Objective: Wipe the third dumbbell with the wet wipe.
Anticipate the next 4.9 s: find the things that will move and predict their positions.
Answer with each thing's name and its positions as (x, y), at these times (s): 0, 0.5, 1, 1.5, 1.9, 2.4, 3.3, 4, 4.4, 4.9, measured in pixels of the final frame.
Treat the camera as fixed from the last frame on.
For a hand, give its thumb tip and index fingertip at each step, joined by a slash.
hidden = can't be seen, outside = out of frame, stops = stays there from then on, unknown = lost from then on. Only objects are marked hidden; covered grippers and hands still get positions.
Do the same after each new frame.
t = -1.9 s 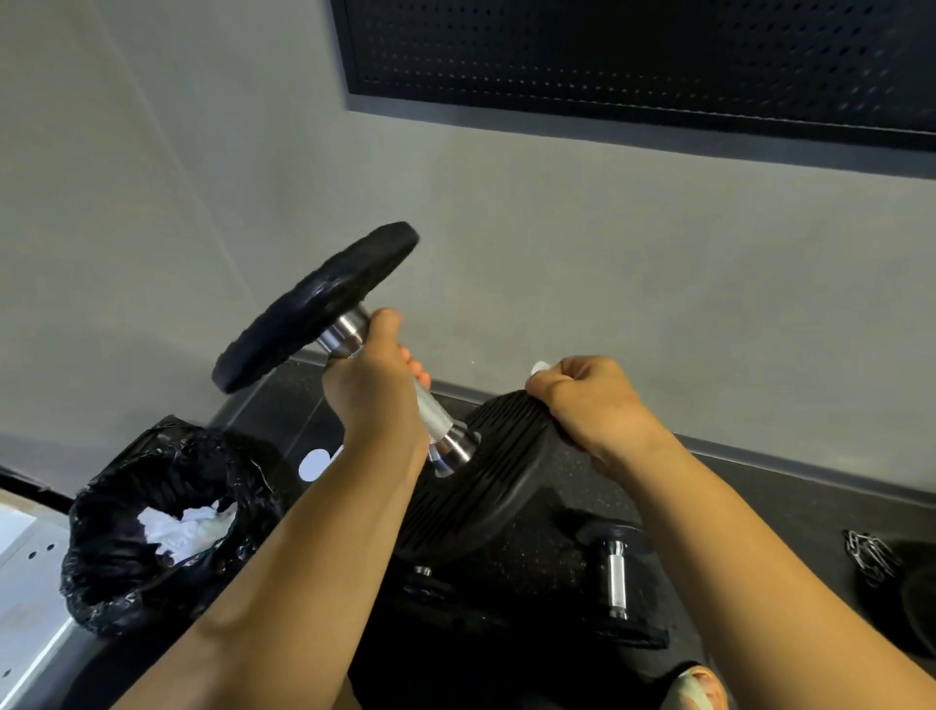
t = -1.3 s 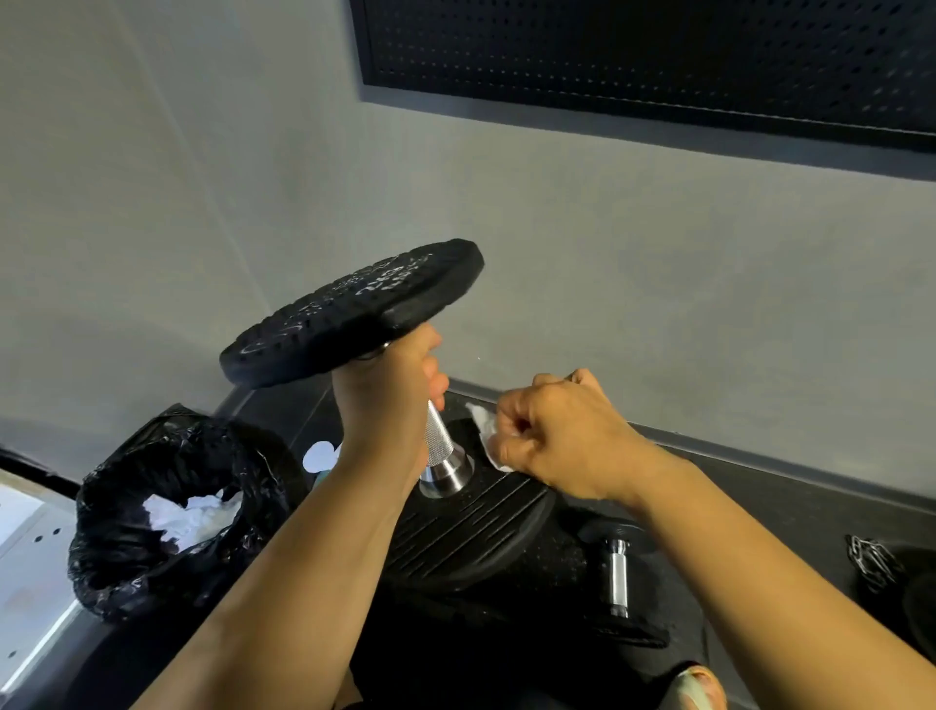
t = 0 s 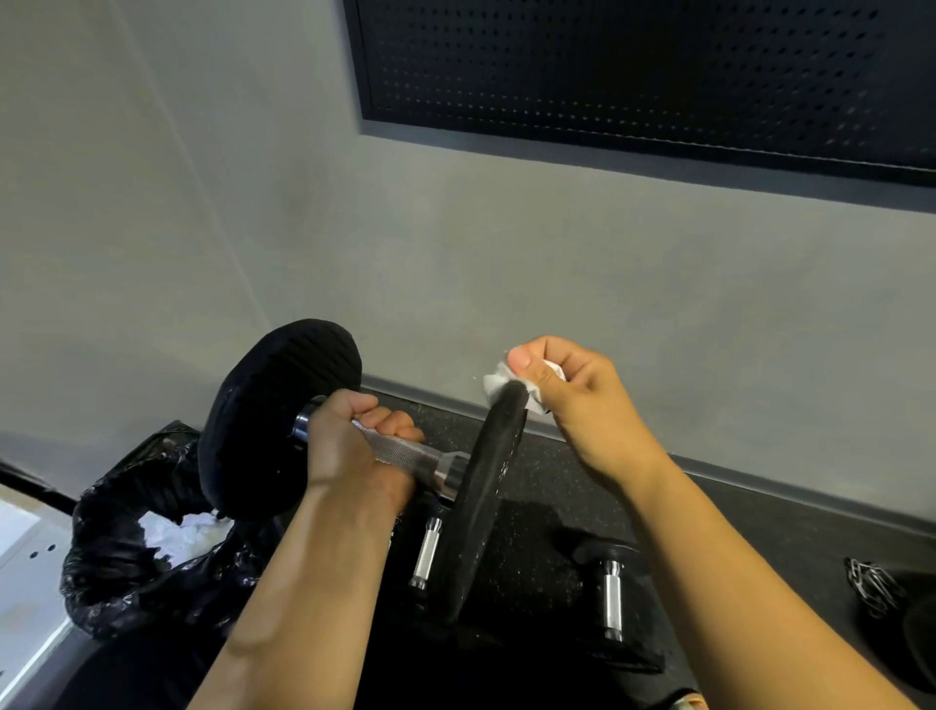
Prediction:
black dumbbell with chrome handle: (377, 445) (421, 423) (411, 413) (404, 426) (390, 427) (407, 432) (432, 436) (430, 439) (435, 453) (412, 411)
white wet wipe: (519, 384) (568, 470) (580, 386) (515, 360) (516, 451) (526, 464) (604, 442) (591, 432) (578, 357) (543, 479)
left hand: (382, 400)/(353, 434) (423, 374)/(401, 410) (395, 363)/(382, 401) (375, 363)/(392, 390) (345, 366)/(387, 398) (395, 390)/(406, 400) (431, 386)/(438, 388) (408, 386)/(445, 413) (410, 383)/(429, 429) (380, 348)/(399, 394)
right hand: (510, 356)/(511, 380) (544, 454)/(515, 453) (589, 373)/(587, 400) (529, 375)/(518, 383) (513, 507)/(503, 514) (503, 476)/(523, 468) (620, 379)/(613, 435) (615, 385)/(613, 429) (598, 325)/(601, 381) (551, 461)/(552, 488)

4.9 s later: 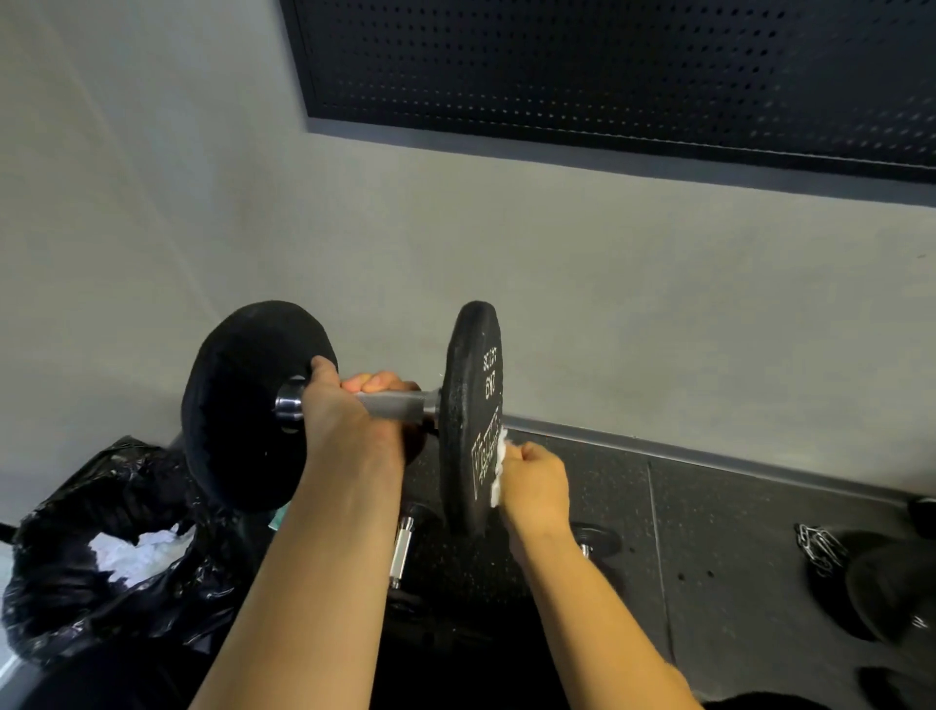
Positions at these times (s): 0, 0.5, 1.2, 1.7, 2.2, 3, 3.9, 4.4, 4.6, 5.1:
black dumbbell with chrome handle: (361, 405) (351, 396) (459, 492) (457, 501) (465, 507) (458, 513) (465, 508) (478, 516) (478, 510) (475, 504)
white wet wipe: (500, 466) (544, 447) (502, 401) (489, 402) (496, 417) (490, 412) (506, 414) (516, 427) (518, 425) (513, 409)
left hand: (327, 345)/(346, 389) (325, 331)/(336, 379) (498, 422)/(482, 434) (496, 445)/(489, 445) (521, 454)/(486, 457) (489, 461)/(482, 462) (504, 446)/(499, 450) (518, 486)/(516, 473) (523, 478)/(520, 468) (521, 455)/(507, 463)
right hand: (508, 448)/(508, 474) (567, 418)/(575, 448) (523, 377)/(515, 400) (489, 403)/(491, 403) (493, 420)/(502, 410) (499, 410)/(509, 378) (521, 412)/(520, 391) (506, 435)/(515, 425) (520, 432)/(520, 417) (525, 401)/(532, 380)

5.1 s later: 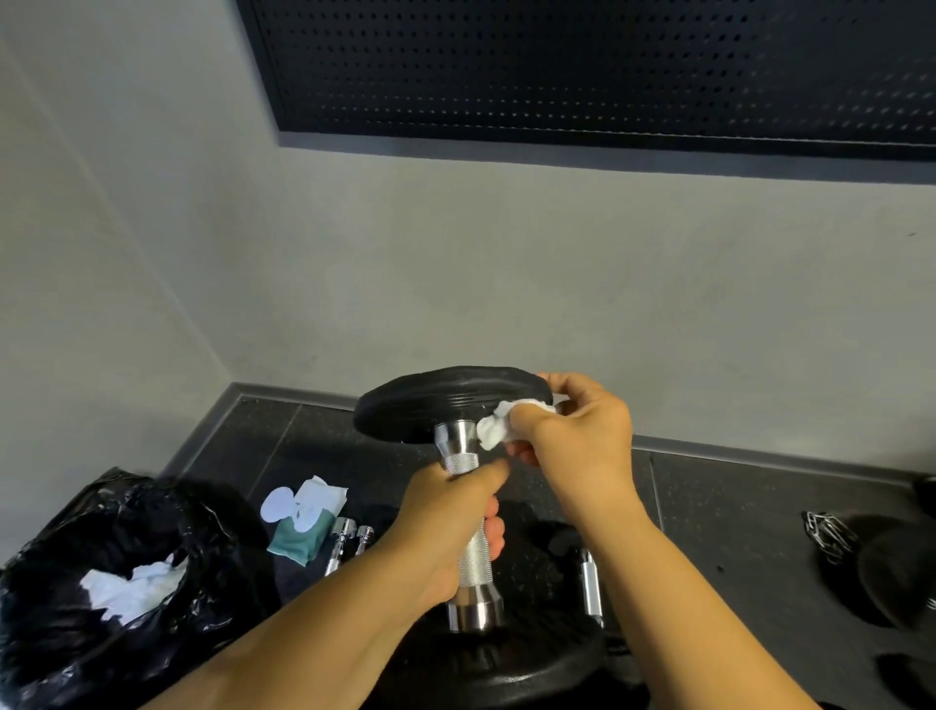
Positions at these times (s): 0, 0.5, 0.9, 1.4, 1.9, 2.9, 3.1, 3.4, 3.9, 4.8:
black dumbbell with chrome handle: (467, 524) (475, 534) (461, 534) (440, 533) (406, 540) (356, 537) (356, 522) (357, 506) (339, 481) (332, 480)
white wet wipe: (502, 422) (507, 438) (497, 433) (525, 430) (452, 410) (357, 479) (378, 453) (403, 421) (430, 422) (405, 415)
left hand: (513, 469)/(498, 479) (523, 470)/(515, 484) (504, 476)/(494, 483) (479, 473)/(466, 487) (438, 476)/(423, 477) (383, 517)/(380, 497) (384, 504)/(385, 482) (391, 484)/(398, 463) (380, 454)/(359, 466) (360, 443)/(344, 456)
right hand: (513, 412)/(519, 390) (509, 445)/(512, 442) (497, 420)/(510, 407) (537, 424)/(543, 422) (463, 414)/(449, 389) (356, 455)/(368, 464) (339, 435)/(337, 435) (354, 404)/(361, 413) (412, 409)/(411, 422) (413, 365)/(414, 381)

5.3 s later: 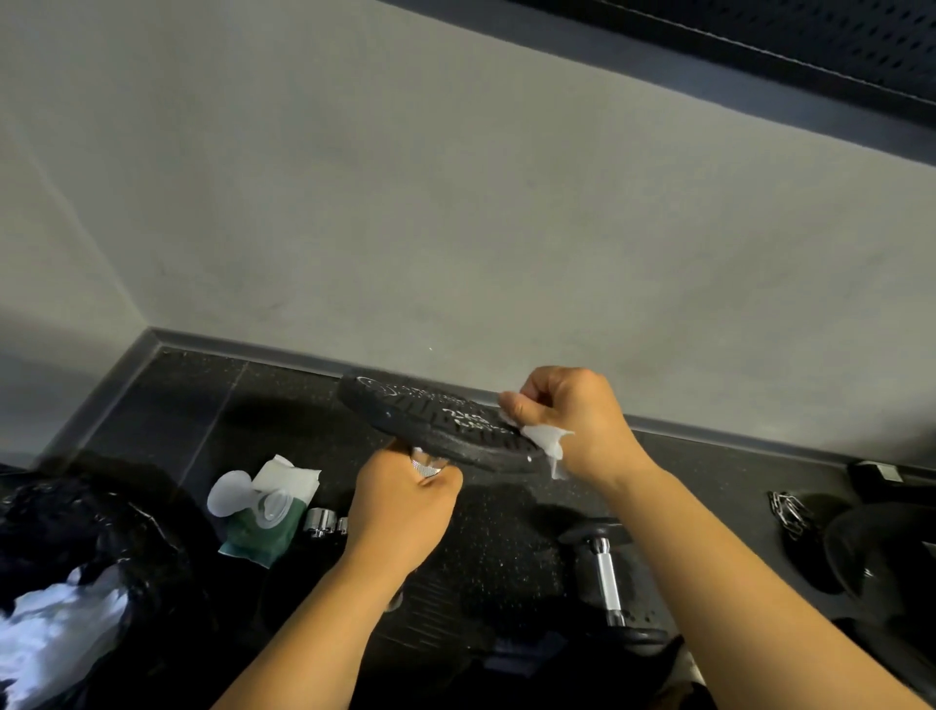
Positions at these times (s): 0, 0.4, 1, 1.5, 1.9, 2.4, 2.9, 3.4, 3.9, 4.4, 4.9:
black dumbbell with chrome handle: (407, 517) (413, 520) (434, 520) (441, 531) (449, 529) (418, 502) (410, 508) (418, 511) (454, 523) (503, 557) (544, 586)
white wet wipe: (544, 441) (570, 426) (542, 441) (455, 405) (480, 374) (568, 469) (585, 459) (580, 468) (540, 517) (544, 578) (561, 603)
left hand: (442, 475)/(439, 495) (446, 481)/(440, 505) (505, 480)/(491, 466) (514, 496)/(505, 497) (531, 484)/(521, 444) (452, 452)/(451, 479) (440, 456)/(433, 480) (449, 463)/(442, 475) (486, 476)/(479, 472) (529, 513)/(523, 500) (552, 548)/(552, 546)
right hand: (497, 393)/(522, 422) (555, 355)/(568, 377) (500, 394)/(522, 414) (424, 366)/(457, 391) (469, 354)/(492, 370) (544, 393)/(553, 423) (537, 389)/(532, 410) (530, 403)/(536, 423) (509, 437)/(496, 460) (512, 531)/(510, 541) (542, 551)/(542, 556)

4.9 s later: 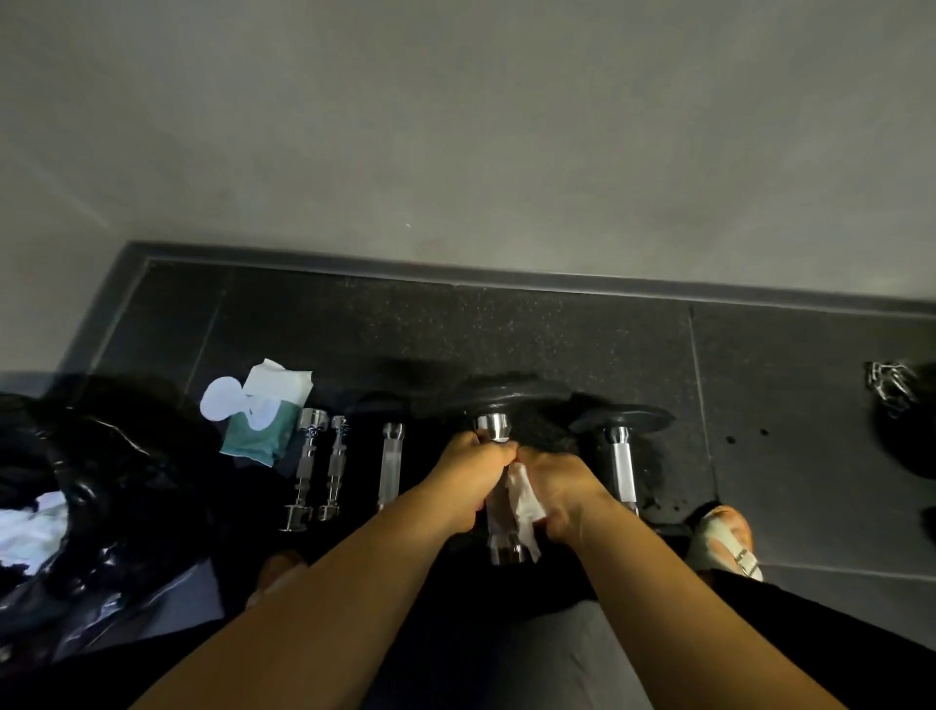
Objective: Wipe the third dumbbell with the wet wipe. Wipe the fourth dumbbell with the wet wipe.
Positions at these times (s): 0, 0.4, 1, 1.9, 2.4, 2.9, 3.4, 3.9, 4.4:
black dumbbell with chrome handle: (623, 471) (623, 471) (623, 471) (623, 471) (620, 469) (616, 467) (564, 406) (426, 405) (313, 409)
white wet wipe: (524, 507) (518, 488) (511, 489) (568, 469) (677, 479) (662, 466) (651, 397) (534, 389) (359, 362)
right hand: (499, 450)/(509, 453) (507, 465)/(505, 461) (505, 489)/(505, 478) (539, 457)/(530, 458) (647, 454)/(663, 444) (648, 443)/(641, 445) (648, 330)/(620, 360) (541, 316)/(542, 338) (360, 286)/(376, 310)

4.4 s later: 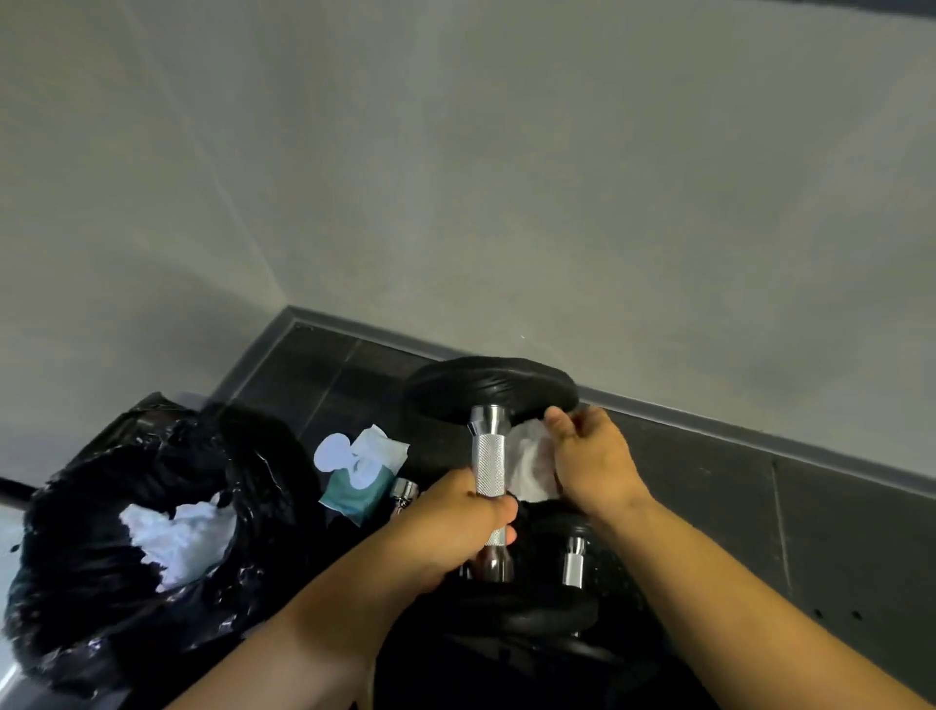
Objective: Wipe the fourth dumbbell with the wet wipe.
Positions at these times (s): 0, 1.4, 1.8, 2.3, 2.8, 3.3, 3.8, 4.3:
black dumbbell with chrome handle: (490, 490) (458, 410) (454, 407) (440, 395) (420, 381) (370, 378) (367, 379) (375, 376)
white wet wipe: (532, 460) (414, 350) (412, 349) (402, 344) (375, 353) (448, 374) (390, 428) (400, 429)
left hand: (518, 500)/(513, 492) (459, 402)/(465, 375) (441, 411)/(432, 416) (442, 390)/(441, 391) (418, 378)/(424, 356) (341, 320)/(373, 328) (338, 321)/(366, 335) (350, 318)/(379, 336)
right hand: (549, 403)/(550, 421) (363, 329)/(369, 339) (378, 329)/(392, 332) (352, 342)/(367, 346) (314, 352)/(320, 362) (415, 388)/(428, 400) (365, 444)/(403, 439) (392, 446)/(388, 437)

